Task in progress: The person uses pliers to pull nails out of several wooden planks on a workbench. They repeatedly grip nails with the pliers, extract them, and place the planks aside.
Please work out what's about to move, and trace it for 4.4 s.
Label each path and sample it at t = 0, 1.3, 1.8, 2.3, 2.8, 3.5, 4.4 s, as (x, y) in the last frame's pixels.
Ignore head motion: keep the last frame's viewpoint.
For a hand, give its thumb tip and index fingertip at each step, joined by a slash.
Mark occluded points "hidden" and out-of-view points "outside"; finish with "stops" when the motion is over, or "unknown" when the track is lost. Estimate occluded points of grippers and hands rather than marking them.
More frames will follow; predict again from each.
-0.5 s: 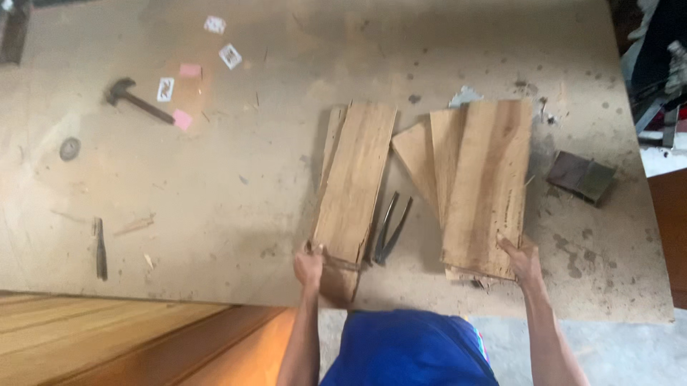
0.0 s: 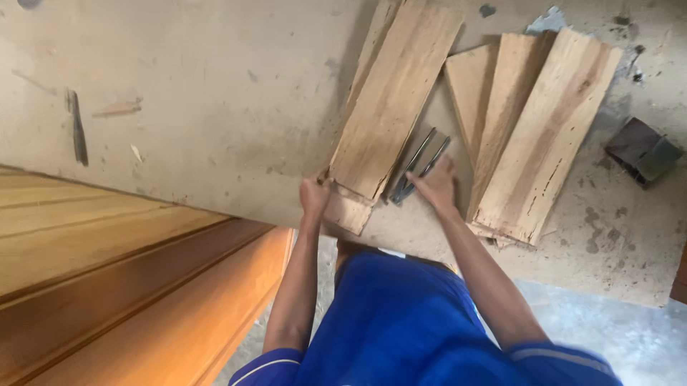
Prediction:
wide brown wooden plank: (397, 99) (566, 143) (555, 149) stops
wooden plank with grooved edge: hidden (382, 100) (379, 112) (404, 113) (411, 98) (366, 110) (369, 116)
black metal pliers: (419, 167) (419, 167) (419, 167) (419, 167) (419, 167) (419, 167) (408, 195)
left hand: (330, 177)/(329, 185) (328, 183)/(325, 181) (325, 183)/(321, 187) (354, 165)/(348, 184) (349, 127)/(357, 163) (298, 179)/(300, 182) (317, 197)/(315, 199)
right hand: (405, 176)/(445, 164) (547, 202)/(553, 194) (525, 210)/(561, 201) (428, 151)/(421, 143) (437, 116)/(422, 115) (394, 172)/(436, 142) (397, 205)/(433, 180)

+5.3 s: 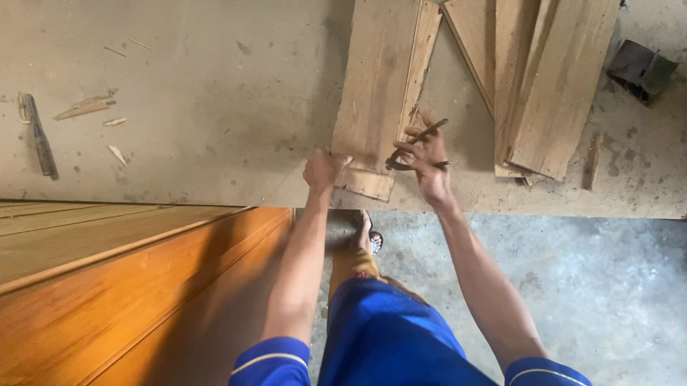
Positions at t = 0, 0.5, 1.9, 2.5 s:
black metal pliers: (416, 150) (400, 166) (394, 137) (417, 160)
right hand: (406, 161)/(425, 117) (389, 183)/(422, 129) (387, 115)/(406, 126) (441, 137)/(433, 140)

